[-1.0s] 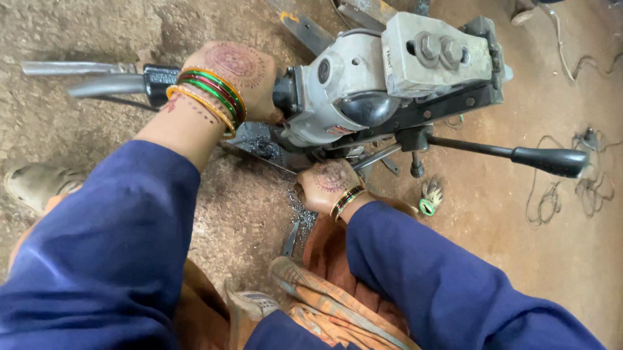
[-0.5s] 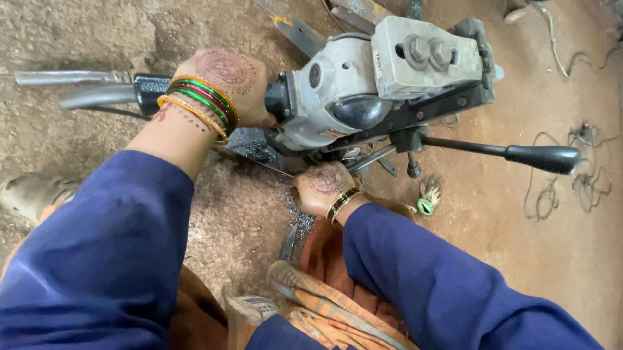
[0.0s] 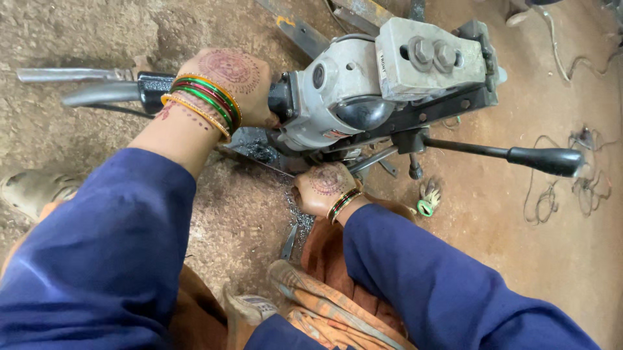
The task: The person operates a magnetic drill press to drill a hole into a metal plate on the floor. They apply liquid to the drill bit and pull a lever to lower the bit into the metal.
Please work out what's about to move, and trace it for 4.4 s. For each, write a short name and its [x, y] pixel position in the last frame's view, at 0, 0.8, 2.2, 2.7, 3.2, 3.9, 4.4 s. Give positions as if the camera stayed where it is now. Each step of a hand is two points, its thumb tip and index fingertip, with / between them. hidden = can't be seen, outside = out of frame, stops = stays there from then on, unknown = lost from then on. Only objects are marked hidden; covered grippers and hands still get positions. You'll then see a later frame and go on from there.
left hand: [273, 121]/[249, 85] [271, 123]/[248, 85] [270, 123]/[249, 86] [268, 124]/[247, 88] [265, 123]/[246, 87] [262, 126]/[242, 93] [259, 125]/[242, 94]

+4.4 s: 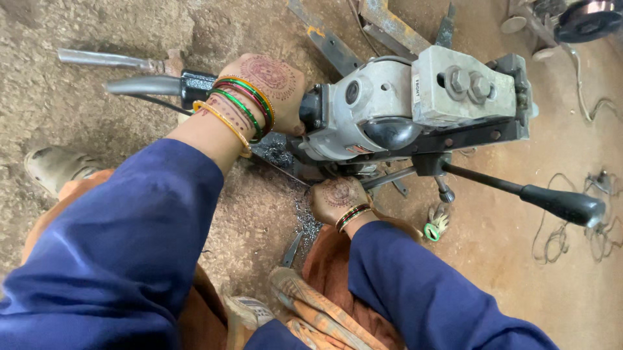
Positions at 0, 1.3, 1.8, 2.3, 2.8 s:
right hand: [314, 207]/[321, 201] [316, 208]/[324, 202] [327, 206]/[336, 202] [330, 206]/[339, 202] [338, 233]/[354, 218]

